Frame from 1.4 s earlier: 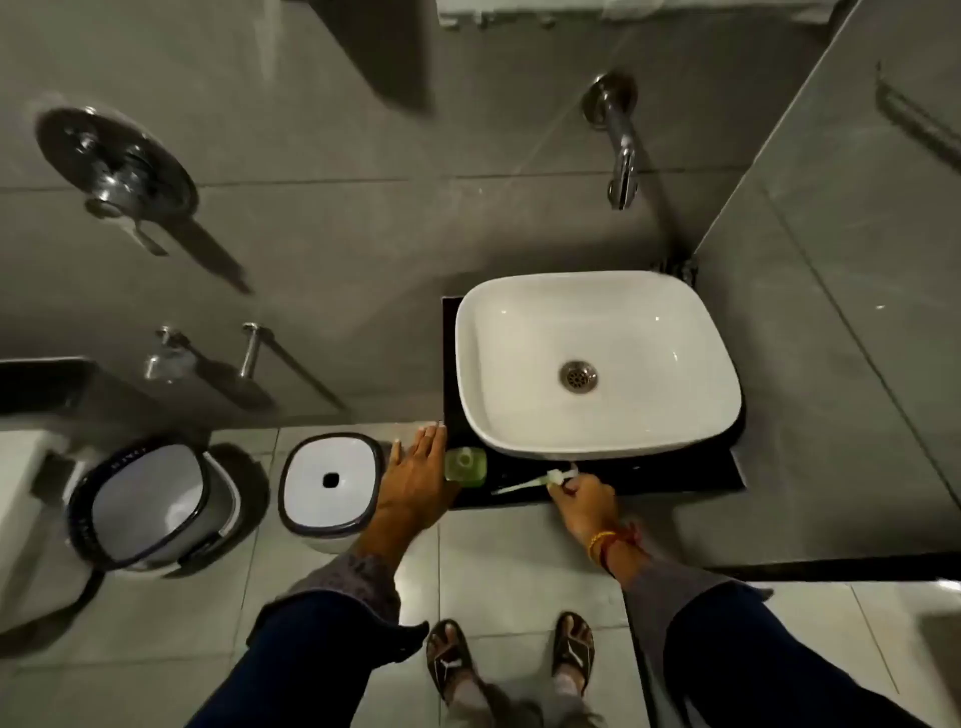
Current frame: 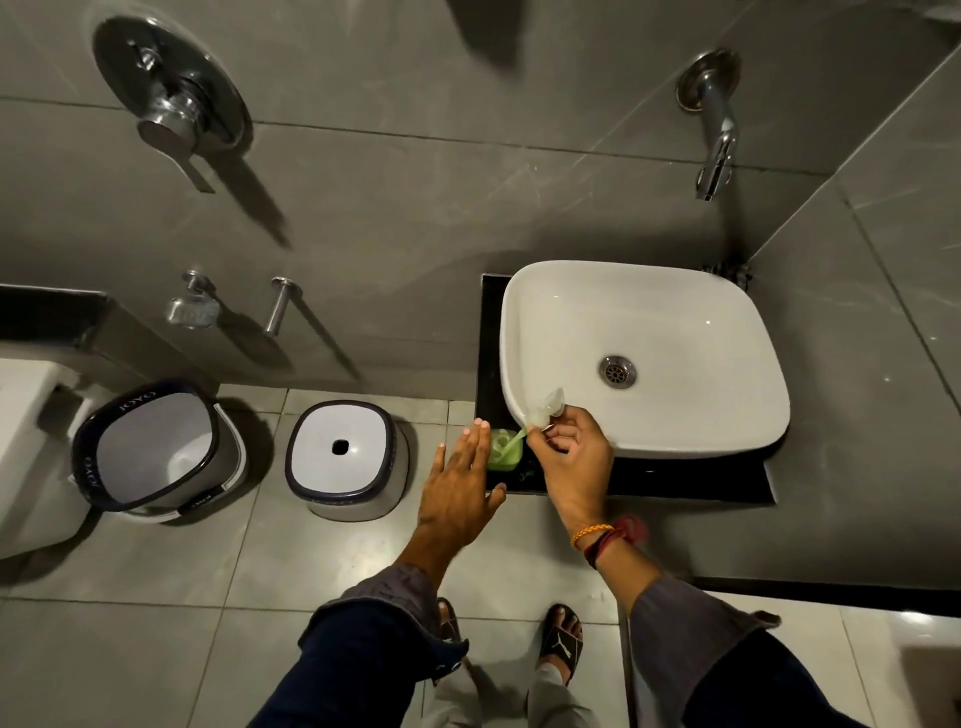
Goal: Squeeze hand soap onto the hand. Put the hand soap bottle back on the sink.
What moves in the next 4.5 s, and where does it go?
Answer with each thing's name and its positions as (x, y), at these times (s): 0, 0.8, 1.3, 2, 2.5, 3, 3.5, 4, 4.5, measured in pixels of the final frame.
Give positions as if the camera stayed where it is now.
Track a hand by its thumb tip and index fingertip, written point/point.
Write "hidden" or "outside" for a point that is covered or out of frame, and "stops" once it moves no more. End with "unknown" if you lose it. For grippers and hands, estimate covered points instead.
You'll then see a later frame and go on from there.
green hand soap bottle: (505, 449) (505, 449) (505, 449) hidden hidden (491, 460) stops
white soap pump with tube: (550, 410) (511, 435) (505, 433) (500, 435) stops
right hand: (529, 428)/(549, 412) (499, 447)/(514, 423) (491, 431)/(511, 441) (488, 431)/(508, 420) (495, 444)/(505, 428) (496, 449)/(496, 435) (494, 450)/(501, 436) (495, 452)/(500, 442) (493, 447)/(503, 444)

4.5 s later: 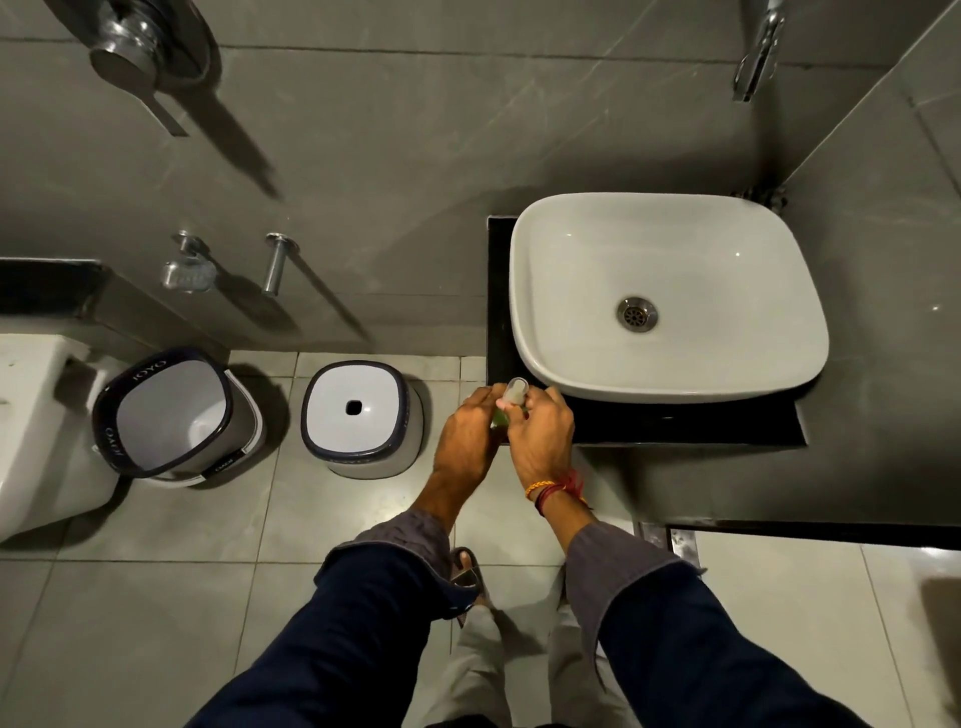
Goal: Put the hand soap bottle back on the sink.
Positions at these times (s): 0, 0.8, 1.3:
green hand soap bottle: (502, 416) (515, 408) (513, 391)
white soap pump with tube: (515, 392) (519, 394) (515, 371)
left hand: (509, 424)/(507, 383) (512, 422)/(511, 380) (517, 399)/(510, 361)
right hand: (507, 397)/(517, 394) (508, 417)/(530, 372) (511, 420)/(518, 386)

